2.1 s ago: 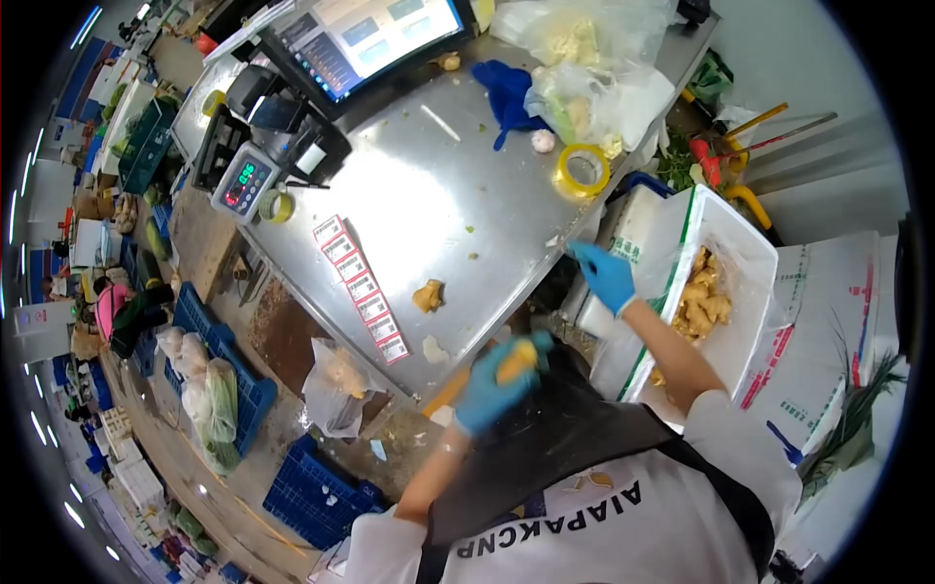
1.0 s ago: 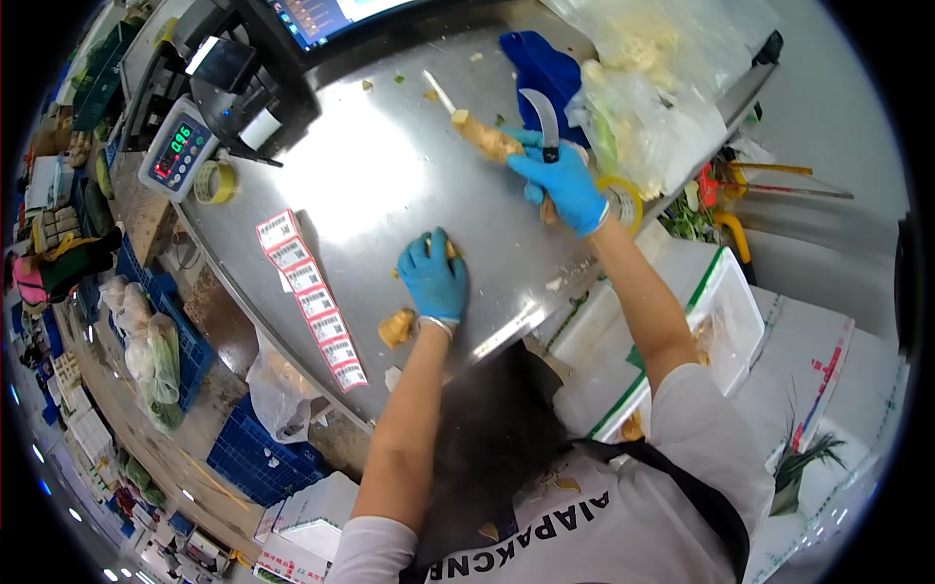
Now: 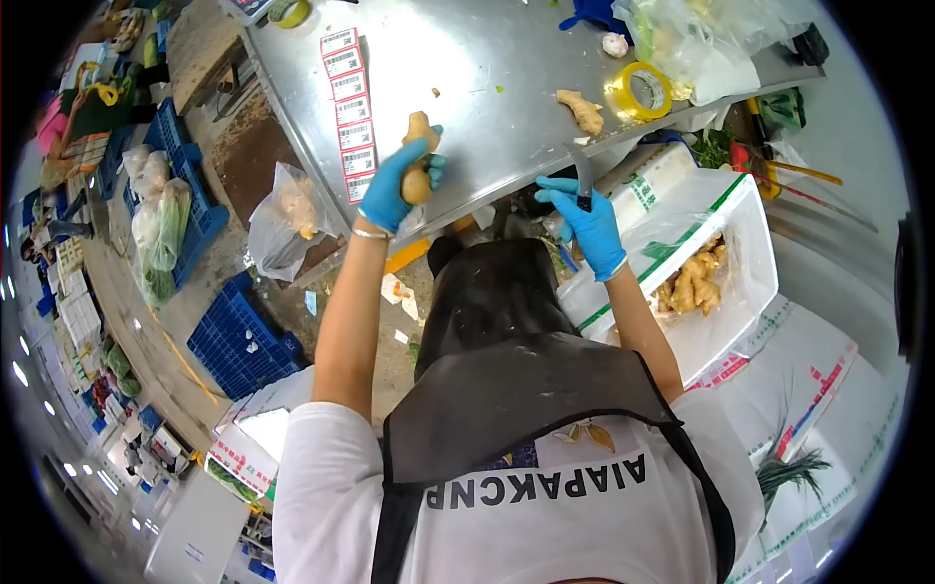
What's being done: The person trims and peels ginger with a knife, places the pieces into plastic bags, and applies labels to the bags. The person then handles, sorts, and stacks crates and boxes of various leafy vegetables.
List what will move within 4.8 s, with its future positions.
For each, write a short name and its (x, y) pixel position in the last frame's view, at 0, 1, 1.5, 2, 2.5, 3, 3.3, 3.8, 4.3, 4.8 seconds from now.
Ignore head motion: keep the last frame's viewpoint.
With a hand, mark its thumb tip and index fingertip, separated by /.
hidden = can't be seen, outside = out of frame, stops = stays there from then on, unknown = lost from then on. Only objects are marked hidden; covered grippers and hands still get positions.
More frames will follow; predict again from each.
curved knife with wooden handle: (584, 190) (478, 248) (475, 278) (584, 351) (686, 366) (686, 339) (686, 337) (648, 352) (649, 352) (652, 344)
stubby ginger piece with cut face: (415, 184) (381, 213) (365, 229) (439, 143) (616, 263) (658, 317) (665, 353) (667, 342) (675, 357) (678, 353)
left hand: (422, 141)/(439, 139) (289, 231)/(296, 226) (347, 211)/(372, 205) (454, 144)/(446, 144) (614, 266)/(616, 255) (654, 299)/(656, 301) (667, 369)/(683, 322) (663, 373)/(671, 331) (663, 382)/(667, 367) (667, 373)/(674, 357)
right hand: (557, 193)/(550, 183) (458, 262)/(455, 253) (453, 291)/(454, 279) (572, 358)/(577, 340) (679, 356)/(672, 346) (671, 345)/(675, 316) (676, 342)/(671, 321) (653, 352)/(667, 333) (663, 341)/(683, 325) (668, 340)/(682, 325)

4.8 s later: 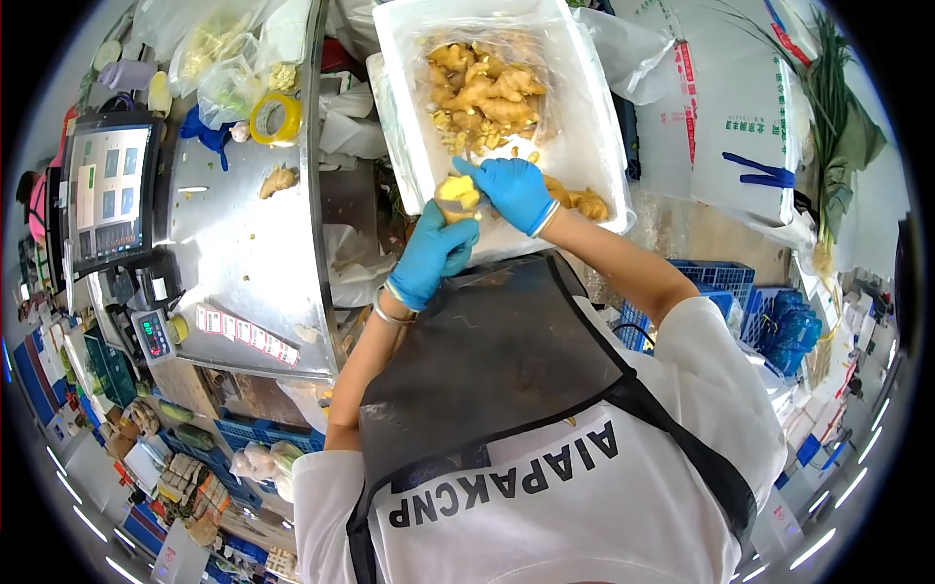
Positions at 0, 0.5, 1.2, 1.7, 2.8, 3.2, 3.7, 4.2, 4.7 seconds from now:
curved knife with wooden handle: (470, 207) (466, 179) (483, 149) (391, 236) (303, 316) (285, 315) (268, 323) (210, 282) (210, 282)
stubby ginger piece with cut face: (457, 196) (444, 193) (437, 202) (378, 264) (299, 353) (346, 408) hidden hidden hidden
clear plastic bag of ginger pieces: (311, 400) (311, 400) (311, 400) (311, 400) (311, 400) (311, 400) (311, 400) (290, 422) (240, 456)
left hand: (471, 222)/(469, 199) (461, 216)/(464, 199) (457, 226)/(446, 186) (377, 268)/(405, 262) (286, 361)/(297, 337) (337, 410)/(338, 406) (341, 430)/(338, 426) (299, 446)/(297, 442) (223, 510)/(202, 493)
right hand: (484, 181)/(461, 162) (477, 178)/(462, 157) (488, 157)/(475, 141) (413, 210)/(378, 207) (330, 290)/(313, 280) (310, 304)/(306, 297) (286, 306)/(262, 288) (237, 310)/(217, 299) (254, 399)/(242, 382)

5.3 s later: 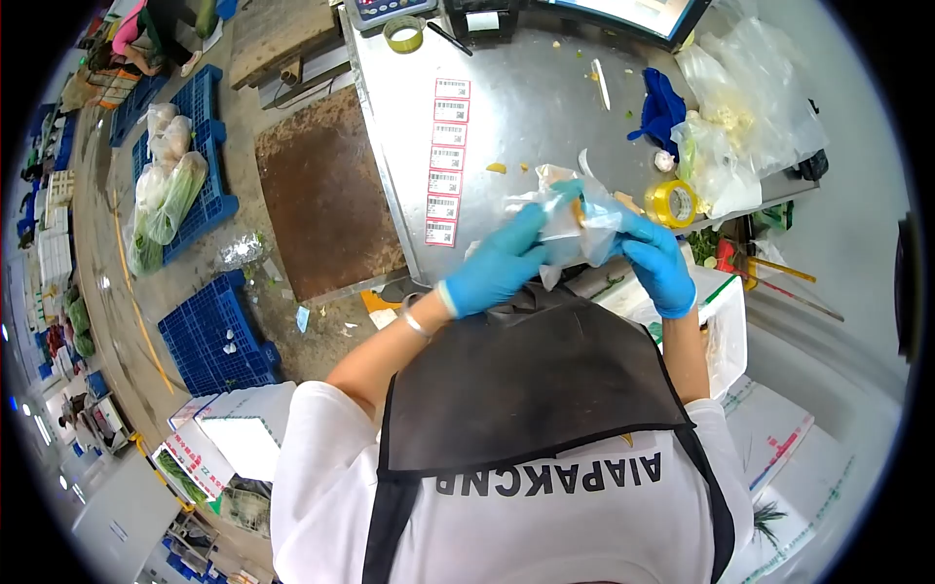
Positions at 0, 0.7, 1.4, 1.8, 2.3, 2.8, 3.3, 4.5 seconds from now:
clear plastic bag of ginger pieces: (570, 222) (554, 218) (550, 203) (567, 162) (567, 162) (567, 162) (567, 162) (567, 129)
strip of red-bordered labels: (447, 161) (447, 161) (447, 161) (447, 162) (461, 166) (467, 159) (443, 159) (456, 153)
single barcode label: (440, 232) (440, 232) (440, 232) (440, 232) (466, 242) (480, 232) (503, 199) (544, 210)
left hand: (550, 256)/(562, 203) (562, 244)/(559, 247) (586, 264)/(588, 238) (443, 198)/(408, 184) (468, 206)/(471, 202) (471, 196)/(479, 194) (465, 191)/(471, 189) (553, 152)/(566, 151)
right hand: (623, 241)/(606, 221) (594, 202)/(588, 201) (592, 184)/(591, 181) (622, 160)/(629, 139) (484, 231)/(482, 198) (493, 221)/(489, 210) (528, 194)/(526, 188) (537, 273)/(523, 260)

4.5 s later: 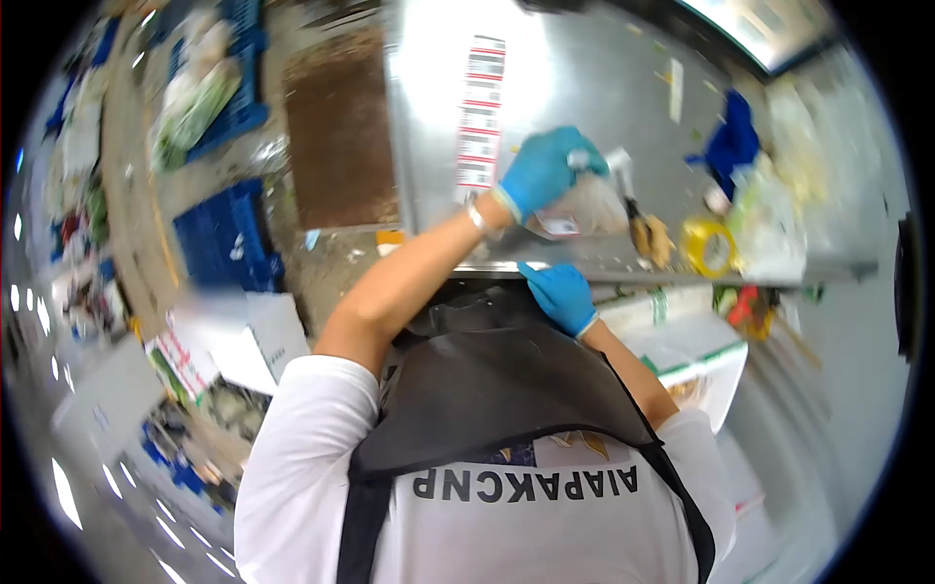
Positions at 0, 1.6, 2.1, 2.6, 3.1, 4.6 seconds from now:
clear plastic bag: hidden hidden (514, 260) (540, 314) (545, 362) (601, 274)
bunch of large ginger roots: hidden (585, 442) (585, 442) (585, 442) (585, 442) (630, 465)
left hand: (584, 169)/(599, 172) (275, 190)/(287, 179) (473, 292)/(470, 273) (508, 341)/(500, 343) (502, 394)/(503, 378) (569, 321)/(581, 304)
right hand: (533, 283)/(523, 265) (427, 325)/(436, 315) (537, 275)/(536, 272) (508, 356)/(507, 348) (531, 432)/(519, 420) (641, 482)/(636, 458)

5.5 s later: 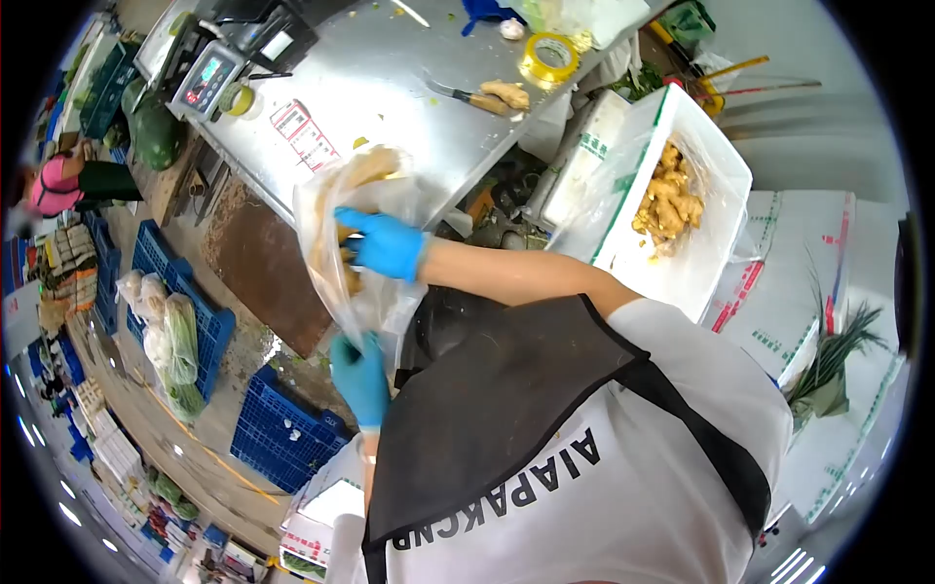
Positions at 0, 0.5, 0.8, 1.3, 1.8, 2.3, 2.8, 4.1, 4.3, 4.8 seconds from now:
curved knife with wooden handle: (465, 96) (465, 96) (465, 96) (452, 92) (543, 80) (615, 174) (516, 230) (567, 181) (537, 209) (515, 248)
elongated ginger piece: (507, 93) (507, 93) (507, 93) (507, 93) (525, 89) (538, 120) (511, 213) (499, 259) (491, 251) (497, 262)
clear plastic bag: (358, 248) (278, 282) (290, 273) stops
bunch of large ginger roots: (345, 212) (293, 267) stops
left hand: (364, 340)/(357, 339) (244, 316)/(246, 310) (268, 321)/(273, 321) (292, 213)/(284, 199) (459, 124)/(460, 101) (547, 125)/(543, 108) (541, 227)/(527, 190) (527, 275)/(508, 235) (516, 261)/(518, 241) (526, 274)/(513, 254)
right hand: (341, 214)/(332, 222) (270, 273)/(272, 282) (308, 212)/(309, 205) (456, 105)/(453, 83) (555, 76)/(542, 62) (622, 168)/(609, 155) (549, 214)/(535, 203) (587, 188)/(589, 188) (563, 217)/(558, 209) (539, 249)/(538, 241)

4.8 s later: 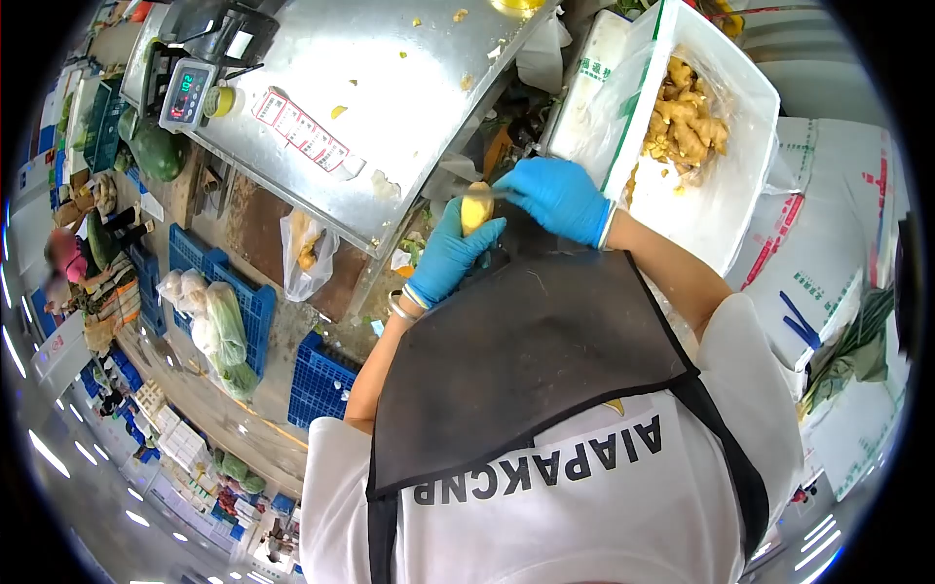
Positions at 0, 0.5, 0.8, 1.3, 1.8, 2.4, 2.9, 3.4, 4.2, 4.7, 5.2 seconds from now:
curved knife with wooden handle: (500, 193) (518, 174) (518, 165) (518, 152) (517, 148) (513, 140) (490, 144) (401, 193) (465, 146) (397, 91) (349, 69)
elongated ginger piece: (476, 212) (470, 212) (481, 215) (476, 222) (466, 211) (457, 212) (451, 213) (382, 236) (339, 252) (308, 261) hidden
left hand: (498, 223)/(490, 202) (493, 222)/(479, 203) (500, 230)/(481, 216) (491, 228)/(477, 212) (485, 215)/(487, 199) (435, 192)/(473, 182) (424, 194)/(471, 195) (347, 237)/(370, 227) (322, 252)/(325, 250) (316, 273)/(319, 271) (301, 254)/(312, 257)
right hand: (513, 194)/(511, 185) (533, 181)/(534, 174) (532, 184)/(527, 178) (544, 163)/(539, 158) (539, 166)/(536, 159) (524, 154)/(528, 152) (503, 157)/(505, 150) (429, 198)/(427, 191) (479, 154)/(485, 153) (415, 95)/(412, 69) (348, 145)/(326, 118)

